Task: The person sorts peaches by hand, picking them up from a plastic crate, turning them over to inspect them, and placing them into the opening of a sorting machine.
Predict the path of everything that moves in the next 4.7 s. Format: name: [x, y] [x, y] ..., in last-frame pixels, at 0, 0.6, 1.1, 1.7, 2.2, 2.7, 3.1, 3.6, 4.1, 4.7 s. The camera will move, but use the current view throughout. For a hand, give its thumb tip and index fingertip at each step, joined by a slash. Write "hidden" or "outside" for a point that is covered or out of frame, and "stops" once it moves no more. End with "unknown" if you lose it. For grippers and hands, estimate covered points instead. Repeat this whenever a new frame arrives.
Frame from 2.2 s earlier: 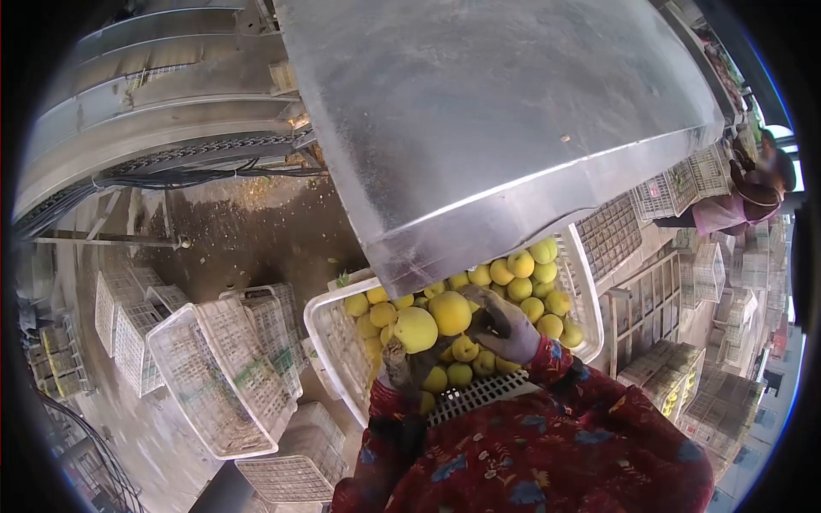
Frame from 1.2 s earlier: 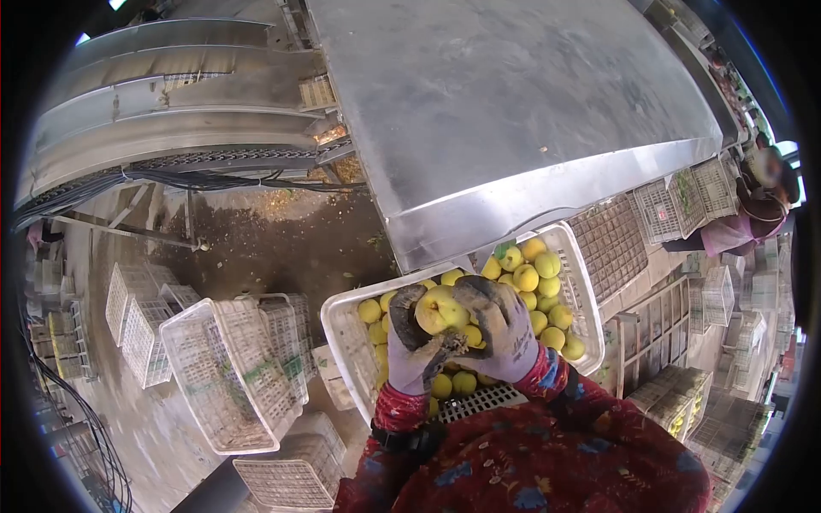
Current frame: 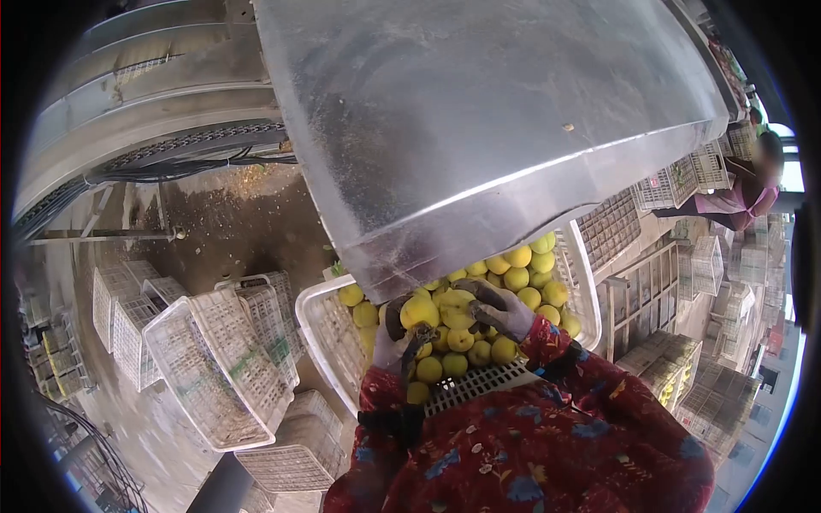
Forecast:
yellow peach: [419, 314] [413, 327] [458, 258] hidden hidden hidden hidden hidden hidden hidden
yellow peach: hidden hidden hidden hidden [444, 298] [435, 313] [477, 302] hidden hidden hidden
yellow peach: hidden hidden hidden hidden [388, 316] [383, 343] [416, 318] [428, 311] hidden hidden
left hand: [414, 323]/[403, 297] [412, 352]/[391, 301] [407, 321]/[387, 286] [403, 308]/[378, 284] [390, 321]/[379, 304] [380, 357]/[376, 326] [411, 346]/[402, 281] [419, 339]/[422, 290] [373, 292]/[352, 284] [399, 288]/[384, 270]
right hand: [470, 311]/[460, 287] [456, 235]/[482, 192] [454, 285]/[474, 234] [446, 306]/[456, 295] [447, 302]/[461, 286] [435, 337]/[434, 282] [480, 331]/[504, 286] [463, 330]/[485, 270] [473, 246]/[500, 221] [469, 316]/[468, 300]

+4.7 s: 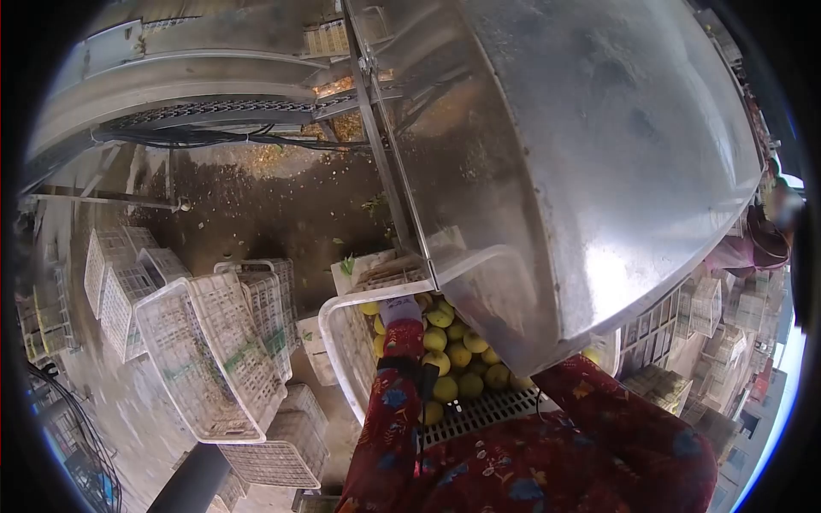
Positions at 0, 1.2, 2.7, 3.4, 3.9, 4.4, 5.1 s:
yellow peach: hidden [478, 339] [504, 337] hidden hidden hidden hidden
yellow peach: hidden hidden hidden hidden [455, 337] [458, 369] hidden
left hand: [418, 299]/[405, 278] [486, 346]/[466, 311] [523, 361]/[484, 312] [445, 299]/[414, 275] [457, 346]/[448, 316] [459, 402]/[434, 337] [432, 333]/[406, 308]
right hand: [495, 340]/[497, 323] [538, 384]/[579, 331] [497, 363]/[535, 318] [510, 324]/[517, 304] [495, 370]/[515, 324] [510, 263]/[560, 233] [523, 269]/[575, 226]

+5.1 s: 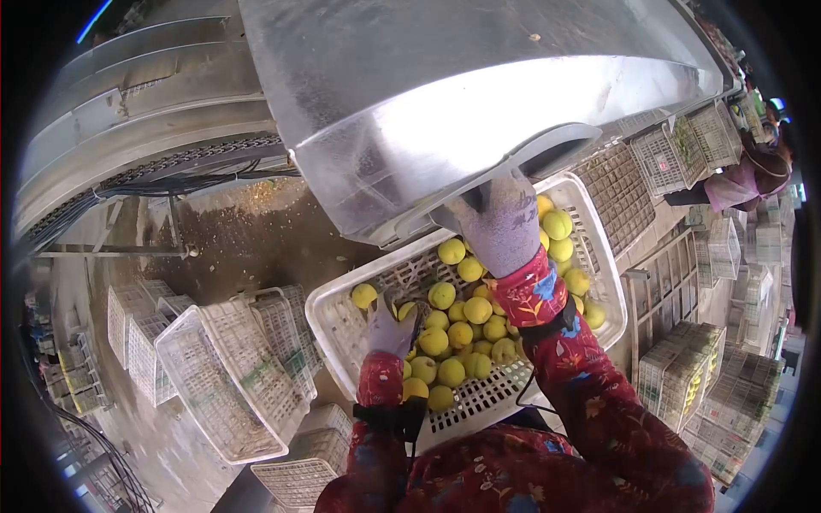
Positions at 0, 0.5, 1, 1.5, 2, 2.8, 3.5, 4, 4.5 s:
yellow peach: hidden hidden hidden hidden hidden [480, 277] [423, 296] hidden hidden
left hand: [413, 308]/[386, 290] [450, 354]/[429, 319] [417, 327]/[407, 291] [420, 343]/[386, 268] [429, 305]/[419, 284] [478, 285]/[471, 264] [438, 334]/[397, 271] [413, 293]/[400, 267] [451, 262]/[442, 252]
right hand: [446, 203]/[481, 147] [441, 312]/[433, 284] [478, 321]/[491, 253] [470, 275]/[493, 203] [456, 206]/[478, 159] [528, 294]/[532, 242] [467, 207]/[491, 155] [446, 208]/[464, 162] [540, 252]/[548, 225]

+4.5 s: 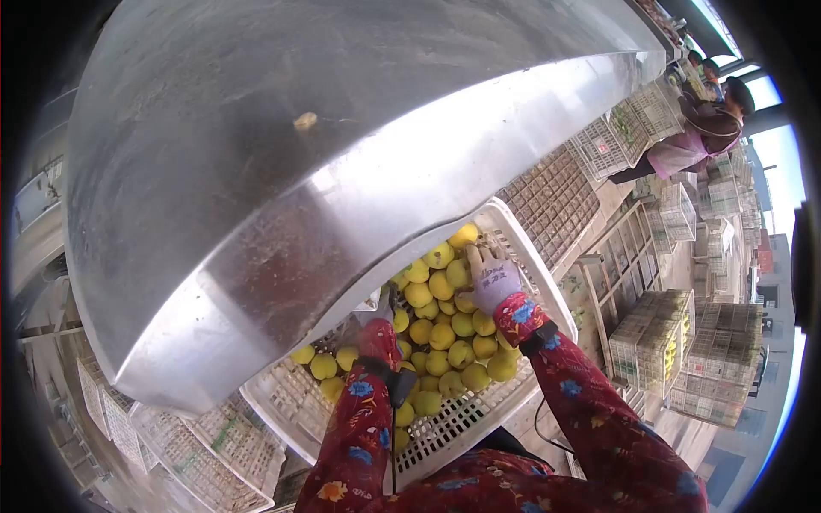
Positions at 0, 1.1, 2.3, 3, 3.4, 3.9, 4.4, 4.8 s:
pale yellow peach: hidden hidden hidden [468, 423] [486, 478] [389, 467] hidden hidden
yellow peach: hidden hidden hidden hidden hidden [339, 458] [335, 413] [360, 403]
yellow peach with leaves: hidden hidden hidden hidden hidden [291, 471] [284, 430] [312, 392]
orange-yellow peach: hidden hidden hidden hidden hidden [253, 487] [244, 450] [260, 412]
yellow peach: hidden hidden hidden hidden hidden [310, 507] [304, 476] [321, 445]
left hand: [382, 300]/[372, 291] [357, 424]/[294, 380] [430, 279]/[427, 271] unknown
right hand: [467, 285]/[473, 254] [371, 420]/[361, 359] [434, 278]/[439, 245] [490, 447]/[457, 388] [489, 512]/[502, 436] [397, 496]/[406, 432] [366, 415]/[363, 317] [385, 434]/[373, 370]

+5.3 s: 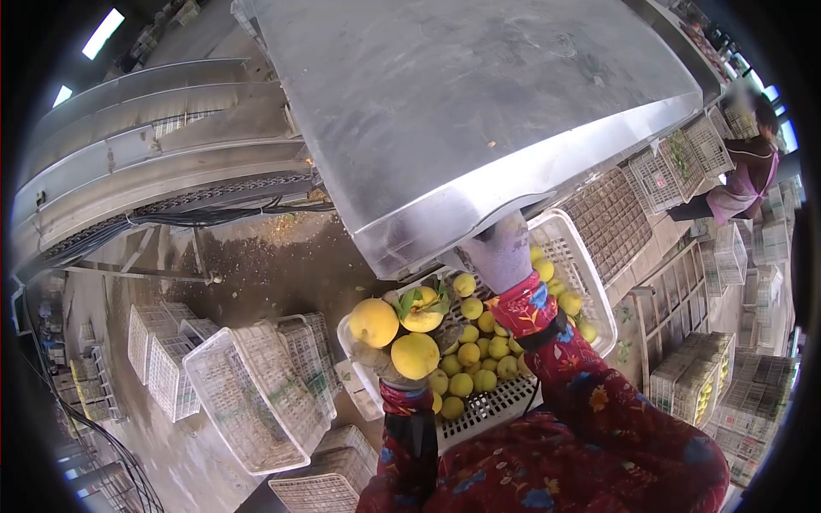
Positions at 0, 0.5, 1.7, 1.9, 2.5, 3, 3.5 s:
yellow peach with leaves: [421, 309] [460, 272] hidden hidden hidden hidden hidden
orange-yellow peach: [373, 322] [393, 313] hidden hidden hidden hidden hidden
yellow peach: [414, 355] [429, 351] [456, 299] [465, 262] hidden hidden hidden
yellow-green peach: hidden hidden hidden hidden hidden [500, 291] [464, 248]
yellow peach: hidden hidden hidden hidden hidden [461, 347] [438, 363]
left hand: [350, 351]/[388, 299] [366, 340]/[405, 292] [477, 320]/[429, 279] [439, 307]/[415, 275] [481, 291]/[455, 274] [428, 324]/[450, 308] [423, 350]/[404, 315]
right hand: [450, 241]/[472, 205] [463, 296]/[477, 249] [461, 332]/[473, 279] [458, 286]/[484, 247] [512, 276]/[510, 258] [496, 321]/[509, 265] [466, 330]/[469, 275]

